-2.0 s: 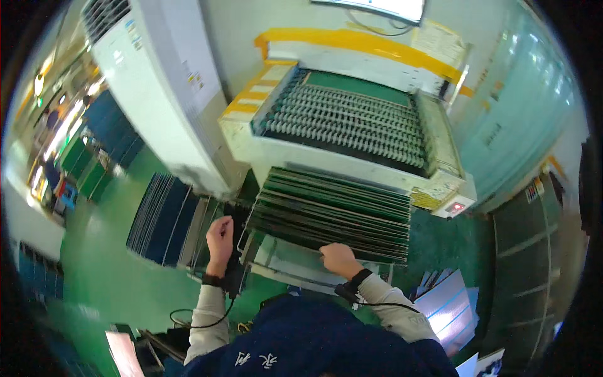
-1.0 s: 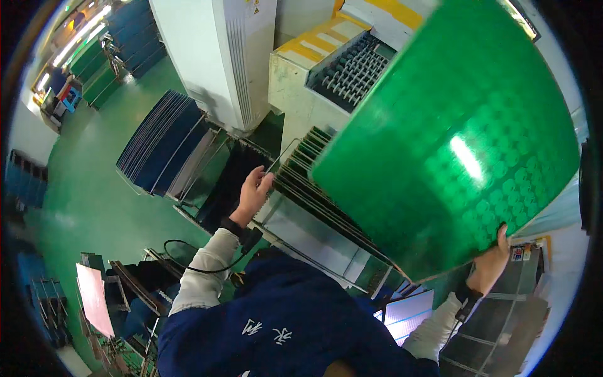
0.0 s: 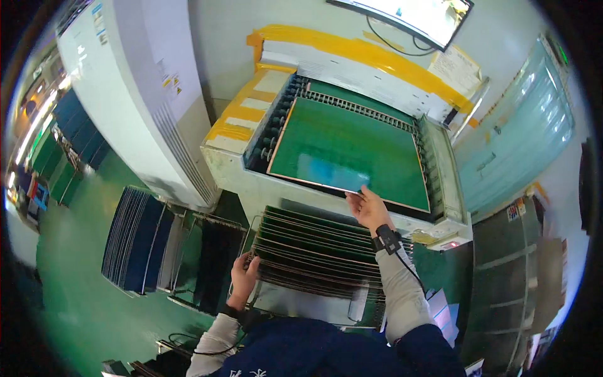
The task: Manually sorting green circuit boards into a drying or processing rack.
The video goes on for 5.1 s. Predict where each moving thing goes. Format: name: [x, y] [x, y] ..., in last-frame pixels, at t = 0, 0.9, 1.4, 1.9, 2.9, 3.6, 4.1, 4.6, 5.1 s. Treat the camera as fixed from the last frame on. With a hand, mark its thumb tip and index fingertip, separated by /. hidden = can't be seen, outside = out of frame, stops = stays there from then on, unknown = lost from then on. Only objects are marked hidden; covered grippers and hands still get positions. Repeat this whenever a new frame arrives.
green circuit board: [351, 153] [350, 147] [354, 111] stops
green circuit board: hidden hidden hidden [339, 284] [331, 292] [371, 275] [343, 228] [355, 229] [349, 211]
left hand: [256, 259]/[251, 254] [251, 259]/[248, 254] [249, 258]/[247, 253] [249, 255]/[250, 252] [313, 297]/[311, 293] [302, 289]/[303, 272] [257, 263]/[266, 254] [330, 272]/[334, 269] [337, 254]/[341, 254]
right hand: [362, 187]/[355, 190] [349, 181]/[357, 165] [352, 228]/[359, 215] [347, 323]/[355, 307] [365, 333]/[367, 327] [362, 358]/[360, 361] [363, 355]/[362, 357] [363, 357]/[362, 357] [350, 366]/[352, 364]

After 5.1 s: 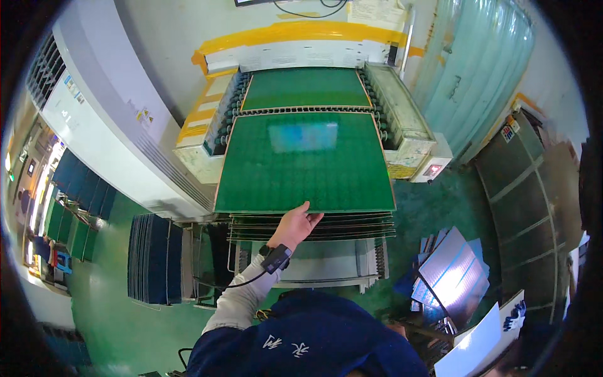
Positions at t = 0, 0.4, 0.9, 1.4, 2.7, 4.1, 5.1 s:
green circuit board: [304, 160] [307, 155] [307, 150] [306, 145] [305, 138] [292, 127] [292, 127]
left hand: [306, 202]/[310, 202] [308, 196]/[312, 196] [311, 189]/[315, 190] [309, 182]/[312, 185] [308, 173]/[312, 174] [304, 176]/[311, 176] [299, 263]/[298, 241]
right hand: [380, 329]/[382, 327] [378, 328]/[379, 325] [376, 334]/[380, 329] [379, 329]/[378, 326] [376, 329]/[376, 326] [378, 326]/[378, 325] [347, 252]/[342, 236]

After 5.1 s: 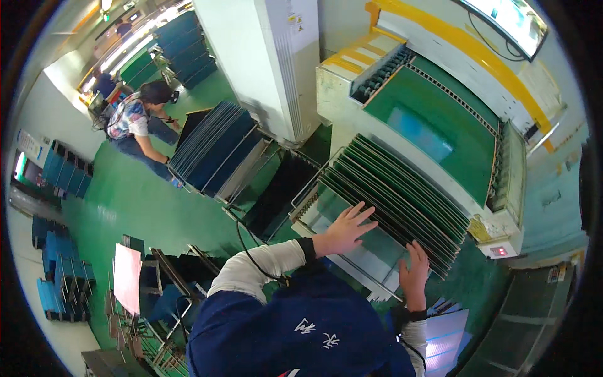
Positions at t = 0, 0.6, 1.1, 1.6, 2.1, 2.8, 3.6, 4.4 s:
left hand: [360, 242]/[376, 223] [357, 240]/[374, 225] [351, 243]/[374, 226] [353, 243]/[374, 224] [360, 231]/[372, 220] [355, 222]/[356, 222] [358, 224]/[358, 223] [360, 225]/[358, 223]
right hand: [403, 262]/[410, 246] [397, 258]/[403, 249] [393, 249]/[398, 246] [394, 248]/[396, 247] [393, 248]/[396, 248] [386, 245]/[390, 245] stops

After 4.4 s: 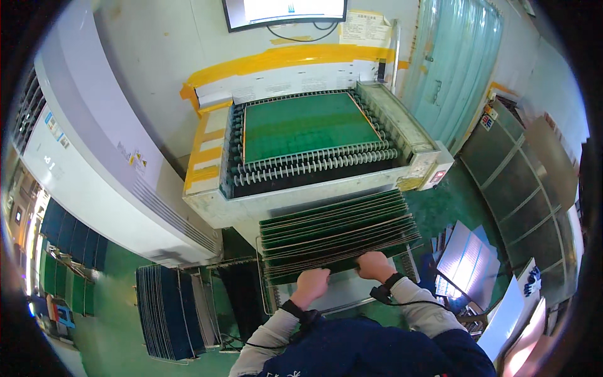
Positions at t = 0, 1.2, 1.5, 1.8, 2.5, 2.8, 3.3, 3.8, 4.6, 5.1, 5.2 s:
green circuit board: [339, 266] [339, 266] [339, 266] [339, 266] [339, 266] [333, 273] [336, 270] [348, 159] [331, 169] [317, 164] [317, 162]
left hand: [327, 279]/[325, 279] [327, 276]/[325, 275] [327, 277]/[325, 274] [326, 279]/[324, 278] [281, 287]/[275, 282] [289, 304]/[274, 294] [292, 306]/[274, 289] [293, 307]/[272, 287] [292, 310]/[267, 290] stops
right hand: [362, 270]/[364, 267] [361, 269]/[364, 266] [359, 267]/[364, 264] [360, 271]/[361, 268] [353, 270]/[355, 265] [353, 271]/[356, 265] [384, 252]/[388, 244] [426, 184]/[420, 171] [356, 199]/[354, 201] [335, 197]/[334, 203] [334, 196]/[332, 202]

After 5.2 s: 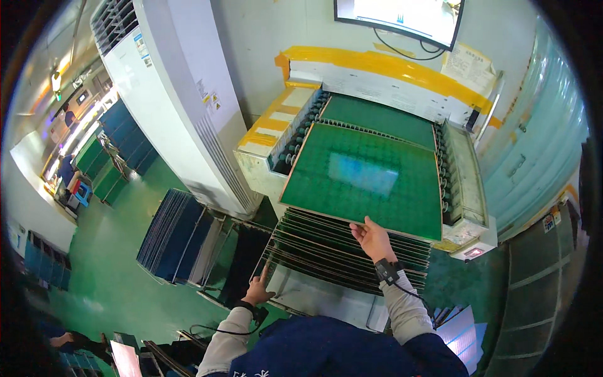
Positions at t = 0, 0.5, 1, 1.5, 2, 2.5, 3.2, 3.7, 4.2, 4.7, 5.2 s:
green circuit board: [367, 177] [367, 174] [371, 172] [352, 164] stops
right hand: [368, 217]/[363, 222] [366, 214]/[361, 218] [367, 209]/[362, 214] [363, 213]/[354, 216] [329, 292]/[327, 282] [329, 301]/[326, 283] [344, 286]/[348, 282] stops

